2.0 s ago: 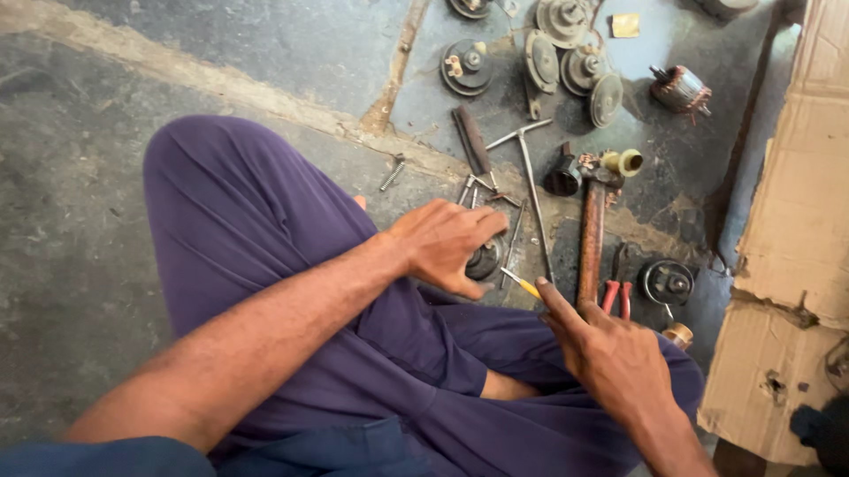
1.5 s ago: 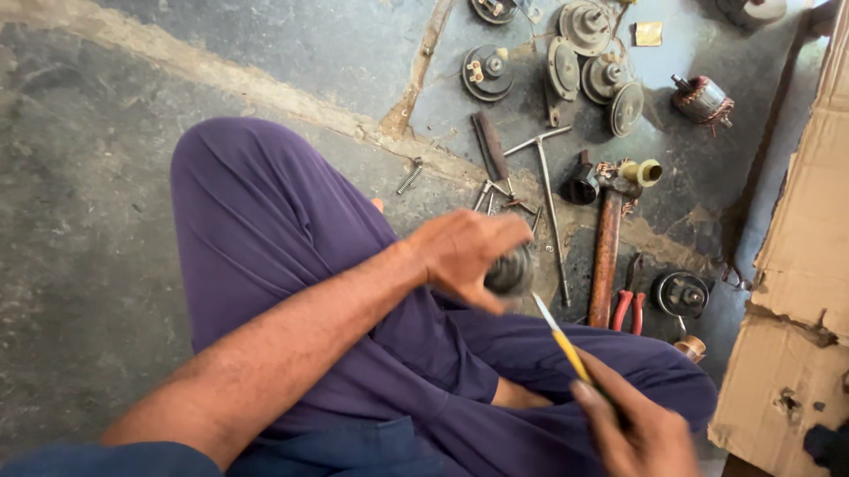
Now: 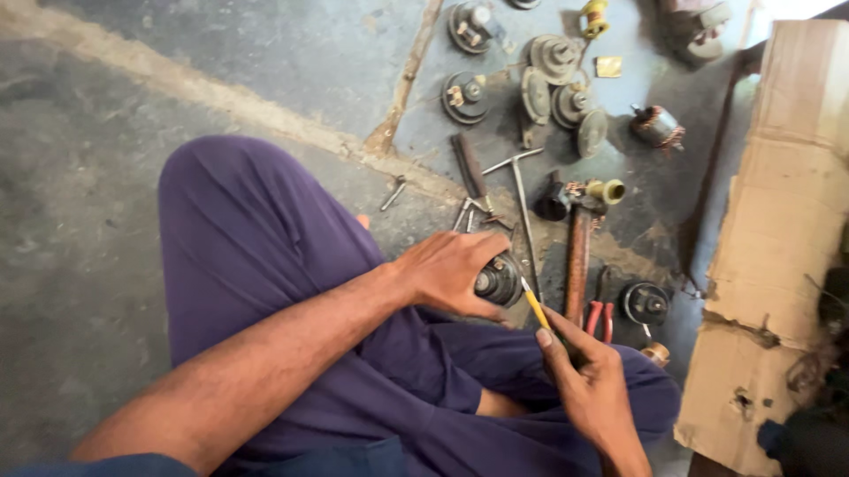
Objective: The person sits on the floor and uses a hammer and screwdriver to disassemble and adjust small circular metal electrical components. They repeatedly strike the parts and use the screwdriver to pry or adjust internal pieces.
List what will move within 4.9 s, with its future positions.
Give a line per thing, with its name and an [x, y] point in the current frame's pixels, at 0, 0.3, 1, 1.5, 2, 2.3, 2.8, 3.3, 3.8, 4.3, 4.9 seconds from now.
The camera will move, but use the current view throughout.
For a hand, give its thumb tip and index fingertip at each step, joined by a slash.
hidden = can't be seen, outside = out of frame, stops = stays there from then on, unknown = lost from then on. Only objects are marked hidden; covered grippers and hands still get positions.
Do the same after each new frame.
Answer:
round black horn body: [496, 278] [486, 280] [493, 267] [495, 267] [480, 262] [472, 280] [475, 281] [480, 275] [483, 280] [461, 274] [456, 260]
green and yellow screwdriver: [545, 326] [524, 323] [523, 329] [521, 325] [511, 312] [504, 325] [503, 333] [506, 335] [508, 350] [543, 346] [538, 313]
left hand: [502, 320]/[499, 253] [493, 317]/[498, 246] [508, 300]/[499, 229] [508, 295]/[501, 231] [483, 303]/[483, 231] [465, 318]/[481, 256] [460, 309]/[489, 243] [460, 302]/[502, 249] [450, 300]/[510, 265] [436, 285]/[491, 239] [433, 272]/[465, 228]
right hand: [541, 336]/[541, 313] [529, 332]/[518, 314] [534, 323]/[508, 308] [529, 328]/[514, 303] [507, 322]/[508, 301] [510, 331]/[503, 316] [504, 341]/[494, 325] [502, 350]/[508, 328] [511, 362]/[503, 339] [542, 365]/[556, 334] [542, 332]/[551, 304]

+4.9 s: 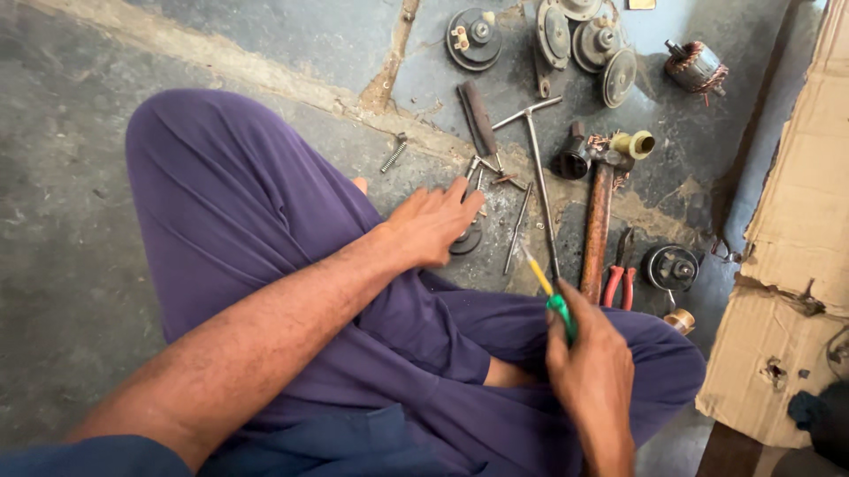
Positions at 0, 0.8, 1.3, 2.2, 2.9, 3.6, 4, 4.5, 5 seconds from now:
round black horn body: [463, 236] [477, 198] [477, 200] [473, 206] [475, 202] [472, 204] [467, 201] [476, 212] [477, 213]
green and yellow screwdriver: [549, 294] [502, 235] stops
smartphone: hidden hidden hidden hidden [507, 329] [503, 354] hidden hidden hidden
left hand: [438, 249]/[472, 201] [486, 197]/[453, 179] [485, 204]/[452, 178] [483, 211]/[452, 182] [483, 208]/[451, 179] [481, 210]/[452, 182] [479, 210]/[453, 180] [486, 221]/[462, 191] [484, 228]/[466, 187]
right hand: [555, 313]/[566, 283] [581, 227]/[624, 208] [520, 253]/[516, 240] [626, 261]/[634, 255] [524, 409]/[519, 293] [521, 456]/[499, 300] [518, 454]/[489, 292] [465, 390]/[441, 260] [463, 349]/[459, 259]

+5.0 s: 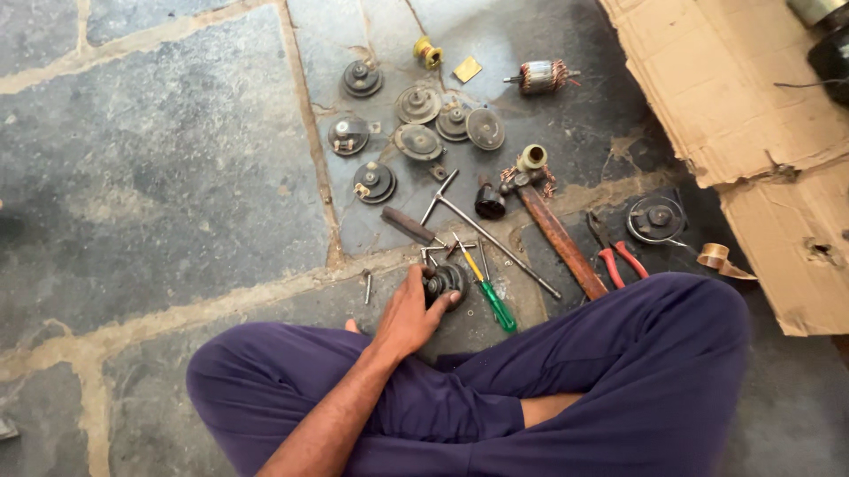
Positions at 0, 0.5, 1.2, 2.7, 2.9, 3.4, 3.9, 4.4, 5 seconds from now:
round black horn body: [444, 284] [427, 272] [407, 252] [391, 248] [419, 265] [375, 250] [367, 270] [366, 305] [416, 293]
wooden-handled hammer: [557, 238] [542, 222] [513, 257] [433, 277] [457, 270] [493, 266] [522, 294] [529, 252] [529, 252]
left hand: [454, 293]/[427, 269] [420, 261]/[419, 258] [416, 278]/[397, 239] [357, 242]/[392, 231] [408, 257]/[406, 243] [345, 248]/[387, 244] [334, 270]/[374, 261] [326, 308]/[362, 292] [359, 295]/[416, 262]
right hand: [393, 430]/[370, 362] [537, 233]/[567, 208] [519, 275]/[535, 240] [520, 278]/[523, 226] [513, 273]/[500, 225] [515, 259]/[504, 214] [520, 283]/[530, 237] [527, 303]/[520, 268] [743, 271]/[614, 283]

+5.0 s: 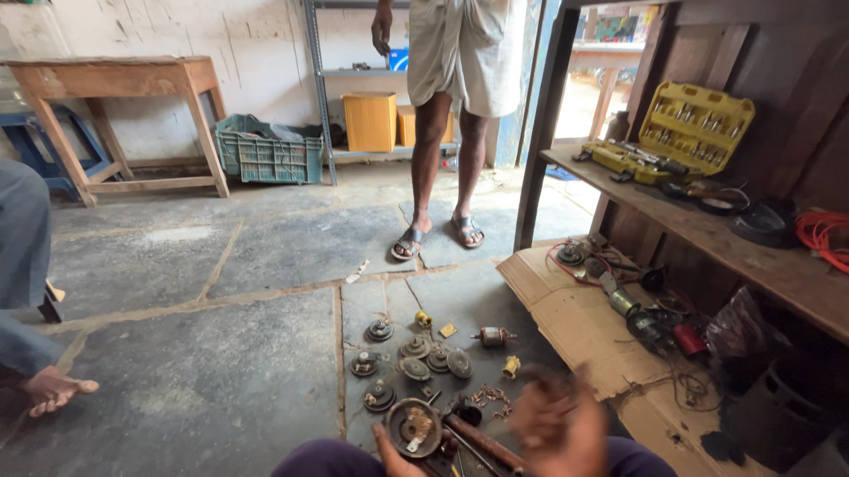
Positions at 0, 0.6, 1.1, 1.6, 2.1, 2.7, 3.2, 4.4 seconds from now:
round black horn body: [413, 427] [400, 403] [396, 320] [403, 351] [413, 420] [415, 432] [419, 376] [417, 382]
tan-rimmed diaphragm disc: [423, 387] [423, 387] [423, 387] [435, 387] [444, 427] stops
thin metal punch: [450, 404] [450, 404] [450, 404] [450, 404] hidden hidden [479, 407] [488, 394]
left hand: [372, 423]/[414, 403] [366, 398]/[401, 385] [380, 297]/[399, 320] [407, 345]/[399, 343] [415, 413]/[413, 413] [407, 428]/[413, 414] [420, 389]/[423, 371] [419, 369]/[418, 364]
right hand: [585, 371]/[530, 380] [564, 367]/[511, 397] [502, 370]/[502, 380] [420, 445]/[405, 422] [483, 441]/[488, 435] [466, 443]/[471, 416] [478, 433]/[486, 415] [490, 401]/[492, 386]

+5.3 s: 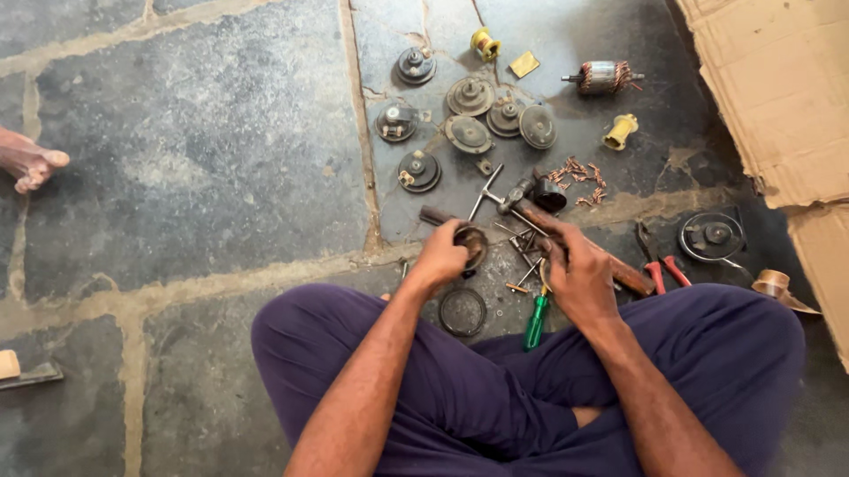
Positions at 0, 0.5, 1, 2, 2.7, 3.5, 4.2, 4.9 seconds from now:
round black horn body: [468, 246] [488, 240] [492, 238] hidden [499, 242] [502, 240] stops
wooden-handled hammer: [570, 240] [570, 240] [570, 240] [570, 240] [579, 245] [586, 185] [575, 275] [668, 271]
thin metal punch: [532, 225] [518, 223] [508, 221] hidden [496, 223] [516, 238] [512, 233] [516, 231]
left hand: [471, 246]/[471, 225] [494, 267]/[482, 208] [478, 257]/[484, 216] [498, 257]/[510, 233] [494, 244]/[501, 231] [501, 251]/[513, 239] [483, 250]/[512, 231] [487, 247]/[512, 232]
right hand: [549, 243]/[549, 221] [526, 241]/[527, 220] [517, 244]/[517, 218] [512, 255]/[508, 237] [542, 237]/[562, 213] [578, 195]/[601, 171] [566, 296]/[592, 238] [631, 294]/[690, 254]

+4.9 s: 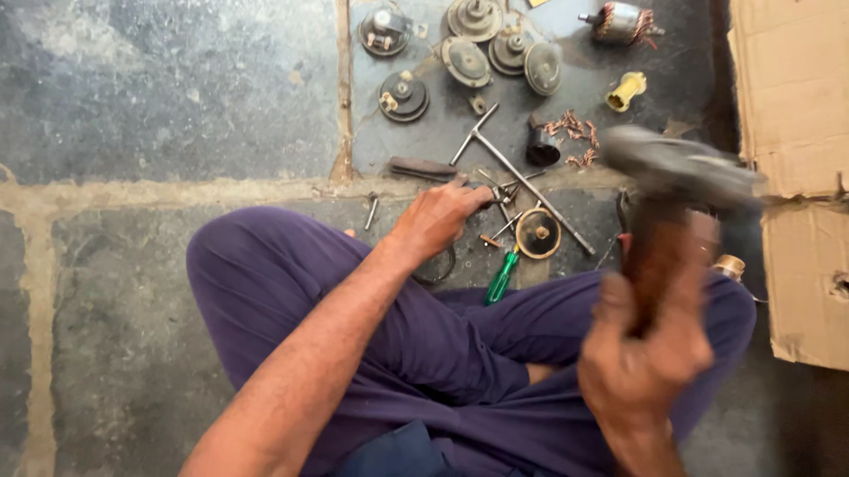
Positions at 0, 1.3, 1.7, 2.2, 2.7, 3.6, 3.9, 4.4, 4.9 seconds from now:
round black horn body: [478, 196] [469, 191] [468, 188] [459, 200] [464, 196] stops
wooden-handled hammer: [657, 252] [575, 239] [550, 244] [564, 247] [565, 244] [562, 246] [560, 242] [518, 239] [615, 272]
thin metal punch: [494, 193] [483, 194] [482, 191] [470, 183] [474, 183] [473, 189] stops
left hand: [460, 207]/[489, 194] [455, 205]/[479, 189] [452, 204]/[475, 191] [462, 195]/[460, 185] [462, 199]/[463, 188] [456, 199]/[467, 190] stops
right hand: [613, 272]/[687, 236] [559, 257]/[609, 200] [540, 264]/[577, 212] [553, 265]/[592, 216] [553, 263]/[594, 212] [547, 268]/[595, 213] [545, 262]/[593, 207] [512, 263]/[533, 204] [575, 278]/[621, 239]

